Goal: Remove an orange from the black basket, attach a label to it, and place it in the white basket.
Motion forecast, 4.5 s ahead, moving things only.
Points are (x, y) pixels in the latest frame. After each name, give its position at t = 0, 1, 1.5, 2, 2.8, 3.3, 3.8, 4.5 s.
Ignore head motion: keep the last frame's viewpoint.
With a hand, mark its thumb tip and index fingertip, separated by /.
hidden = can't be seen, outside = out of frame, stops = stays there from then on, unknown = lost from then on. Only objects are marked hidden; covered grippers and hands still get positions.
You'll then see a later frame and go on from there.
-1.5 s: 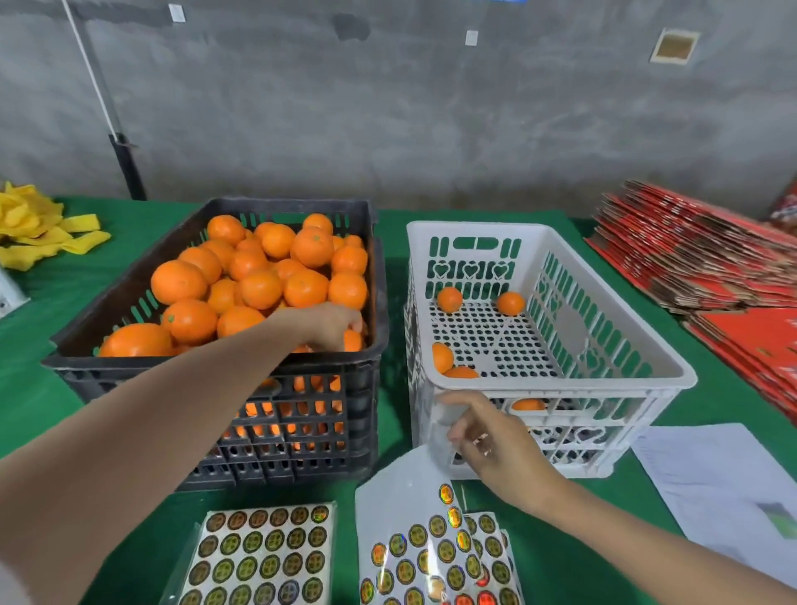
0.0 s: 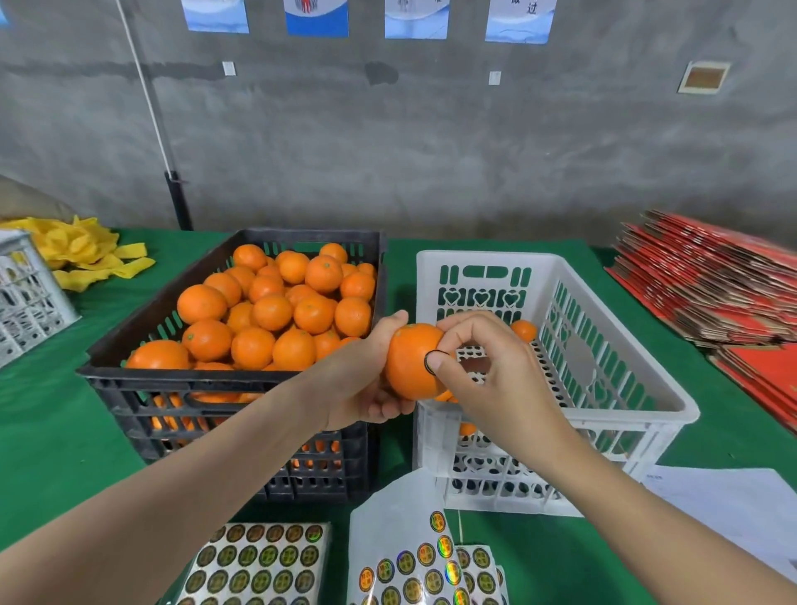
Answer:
orange: (415, 361) (431, 358) stops
orange: hidden hidden hidden (297, 353) (386, 399) (403, 457) (401, 461) (415, 484)
partly used sticker sheet: (403, 551) (403, 551) (403, 551) (409, 556) (423, 562) (384, 580) (390, 551) (393, 546)
round holographic sticker: (437, 521) (437, 521) (437, 521) (433, 523) (425, 525) (440, 505) (446, 447) (429, 480)

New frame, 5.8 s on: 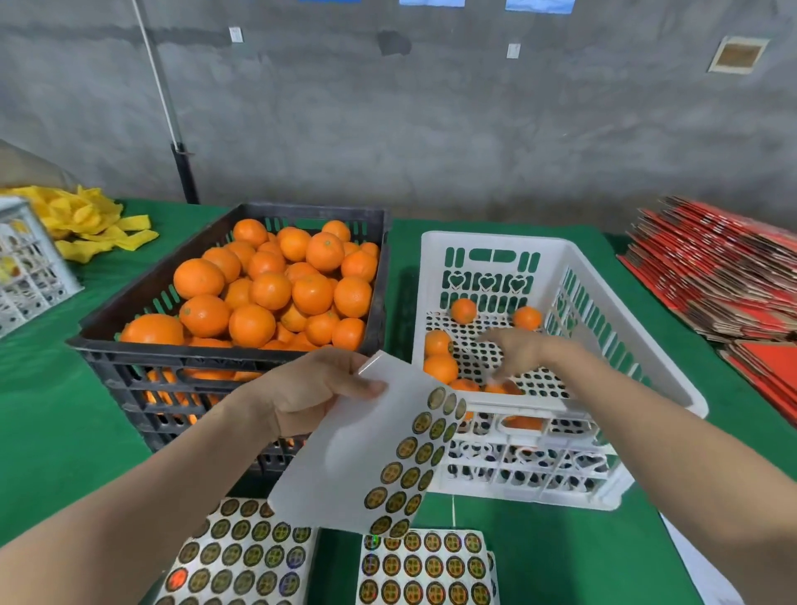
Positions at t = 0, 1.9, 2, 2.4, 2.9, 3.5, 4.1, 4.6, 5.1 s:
orange: (352, 297) hidden (351, 290) (326, 253) (353, 398) (383, 448) (370, 440) (376, 406) (384, 400)
partly used sticker sheet: (371, 447) (403, 422) (401, 421) (393, 486) (413, 549) (411, 558) stops
round holographic sticker: hidden (421, 303) (424, 306) (432, 391) (437, 395) (445, 402) (433, 388) (446, 361) (437, 364)
right hand: (485, 382)/(476, 341) (400, 372)/(418, 303) (404, 376)/(422, 307) (409, 463)/(427, 394) (456, 547)/(449, 476) (447, 393)/(447, 402) (432, 369)/(427, 379) (449, 349)/(440, 358) (433, 354)/(434, 357)

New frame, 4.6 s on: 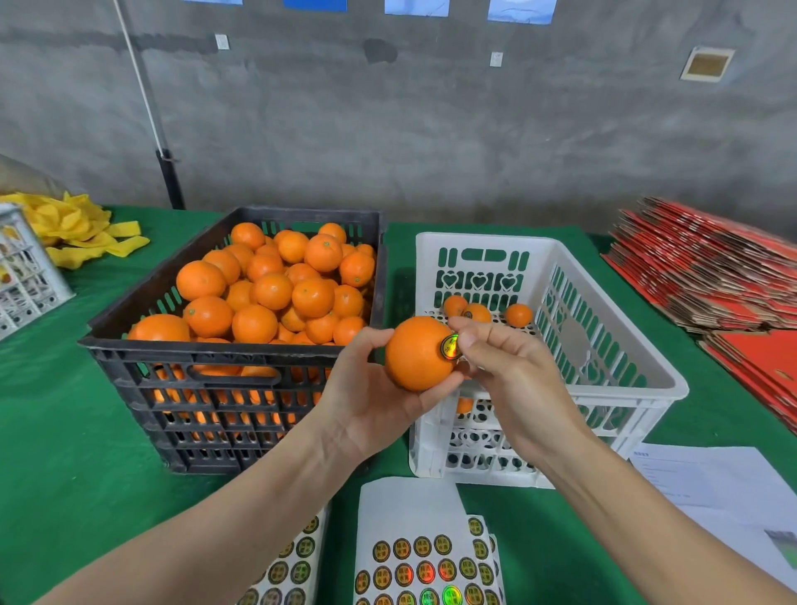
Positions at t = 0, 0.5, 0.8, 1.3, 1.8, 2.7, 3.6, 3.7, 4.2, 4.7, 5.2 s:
orange: (420, 353) (426, 353) (423, 350) (487, 335) (529, 332) stops
orange: (313, 297) (313, 297) (313, 297) (313, 293) (318, 302) (387, 445) (371, 463) (370, 463) (377, 476) (377, 461) (386, 471)
partly used sticker sheet: (415, 549) (415, 549) (415, 549) (415, 549) (415, 549) (413, 555) (408, 511) (407, 513) (387, 523) (387, 534) (388, 524)
round holographic sticker: (451, 346) (442, 350) (432, 353) (478, 326) hidden hidden hidden hidden hidden hidden hidden
round holographic sticker: hidden hidden hidden hidden hidden hidden (390, 512) (390, 513) (402, 470) (419, 446) (406, 457)
left hand: (413, 329)/(438, 340) (409, 328)/(452, 337) (417, 323)/(439, 327) (319, 271)/(325, 263) (320, 319)/(315, 282) (407, 457)/(406, 436) (377, 441)/(393, 461) (376, 441)/(397, 465) (387, 501)/(402, 467) (377, 432)/(407, 475) (389, 478)/(417, 475)
right hand: (453, 335)/(445, 343) (438, 341)/(440, 343) (427, 338)/(472, 264) (474, 346)/(466, 319) (480, 370)/(474, 346) (397, 477)/(385, 467) (387, 513)/(394, 506) (390, 507)/(393, 503) (402, 466)/(399, 469) (421, 443)/(416, 455) (404, 449)/(401, 463)

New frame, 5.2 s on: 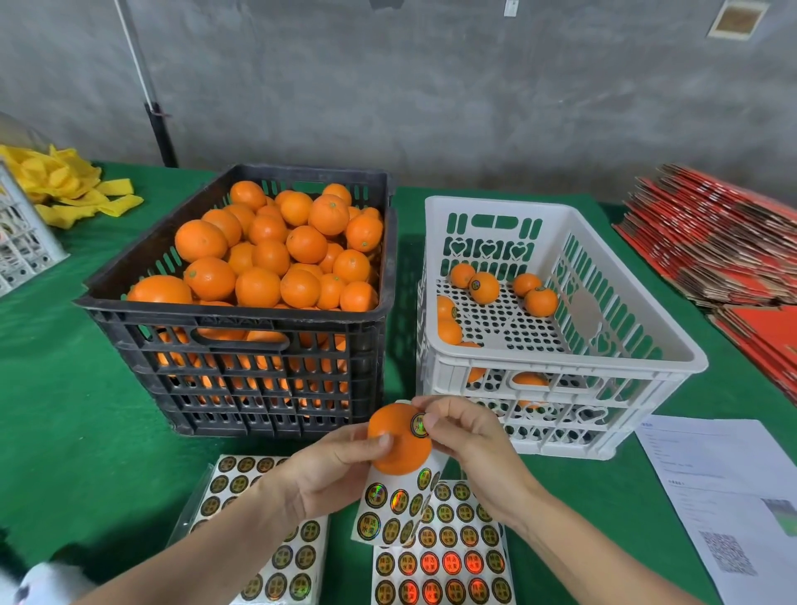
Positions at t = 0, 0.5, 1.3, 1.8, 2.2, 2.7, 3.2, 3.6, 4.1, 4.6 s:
orange: (398, 438) (404, 434) (487, 278) (501, 383) hidden hidden hidden hidden hidden hidden
large orange: (161, 292) (161, 292) (161, 292) (161, 292) (161, 292) (161, 292) (161, 292) (175, 289) (227, 246) (372, 319)
partly used sticker sheet: (398, 489) (407, 493) (436, 463) (420, 422) (424, 399) (413, 414) (394, 417) (400, 422) (425, 487) (431, 533)
round holographic sticker: (421, 425) (415, 432) (503, 278) hidden hidden hidden hidden hidden hidden hidden
round holographic sticker: hidden hidden (436, 451) (430, 416) (436, 408) (414, 421) (397, 274) (375, 263) (371, 341) (410, 397)
left hand: (406, 447)/(430, 443) (415, 437)/(446, 434) (427, 427)/(435, 395) (414, 400)/(436, 394) (418, 384)/(429, 388) (388, 389)/(393, 393) (378, 372)/(391, 380) (174, 305)/(179, 290) (249, 247)/(228, 214) (366, 285)/(385, 297)
right hand: (418, 418)/(416, 432) (414, 426)/(415, 432) (459, 292)/(486, 250) (490, 320)/(481, 302) (429, 418)/(436, 401) (420, 414)/(417, 415) (404, 335)/(400, 263) (388, 330)/(381, 257) (393, 404)/(371, 344) (423, 413)/(413, 401)

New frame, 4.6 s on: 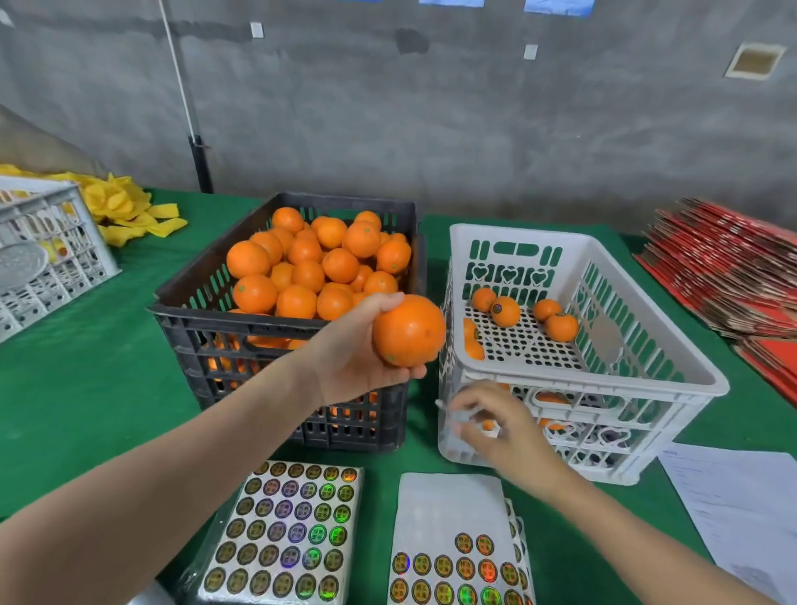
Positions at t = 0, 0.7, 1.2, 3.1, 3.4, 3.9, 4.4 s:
large orange: (408, 331) (448, 357) (452, 364) (516, 335) stops
orange: (335, 301) (335, 301) (335, 301) (345, 260) (413, 291) (422, 458) (420, 441)
partly used sticker sheet: (456, 549) (456, 549) (456, 549) (456, 549) (457, 550) (442, 497) (446, 493)
round holographic sticker: (441, 404) (472, 364) (465, 367) hidden (522, 330) stops
left hand: (407, 299)/(419, 312) (455, 316)/(479, 352) (465, 318)/(480, 361) (364, 274)/(335, 251) (439, 314)/(431, 295) (444, 477)/(444, 461) (449, 459)/(444, 450)
right hand: (451, 422)/(443, 409) (476, 358)/(479, 365) (470, 359)/(473, 366) (425, 446)/(416, 425) (453, 471)/(436, 458) (442, 422)/(434, 420) (457, 457)/(462, 449)

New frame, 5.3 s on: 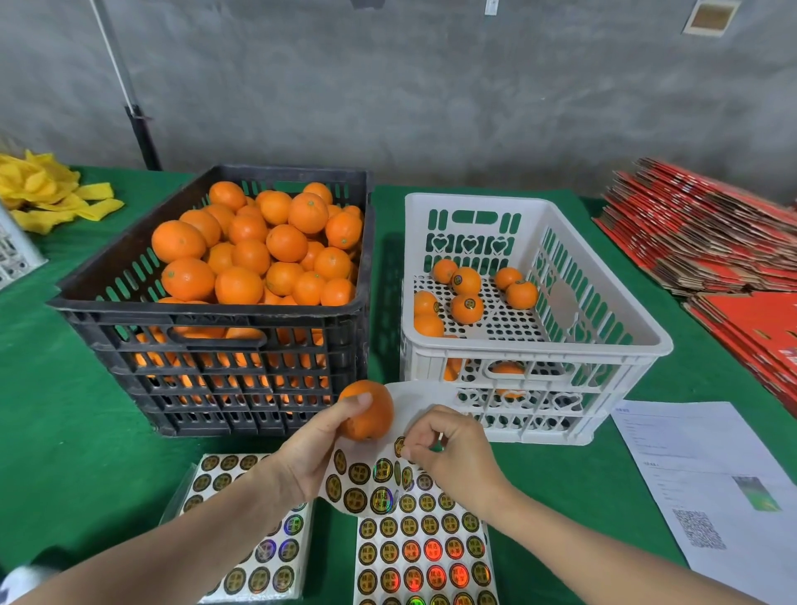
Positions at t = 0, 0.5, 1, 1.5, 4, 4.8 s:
orange: (365, 410) (366, 406) (383, 405) (400, 389) (346, 437) (346, 437)
orange: hidden hidden hidden hidden (276, 285) (393, 302)
partly used sticker sheet: (386, 455) (387, 445) (403, 482) (396, 466) (406, 483) (406, 483)
round holographic sticker: (402, 447) (404, 437) (419, 374) (436, 307) hidden (439, 280)
left hand: (382, 423)/(397, 421) (385, 390)/(400, 415) (365, 359)/(409, 415) (370, 364)/(408, 409) (288, 278)/(284, 284) (398, 278)/(415, 285)
right hand: (403, 451)/(403, 451) (406, 433)/(405, 438) (377, 428)/(401, 318) (399, 408)/(441, 307) (347, 284)/(336, 224) (441, 287)/(441, 274)

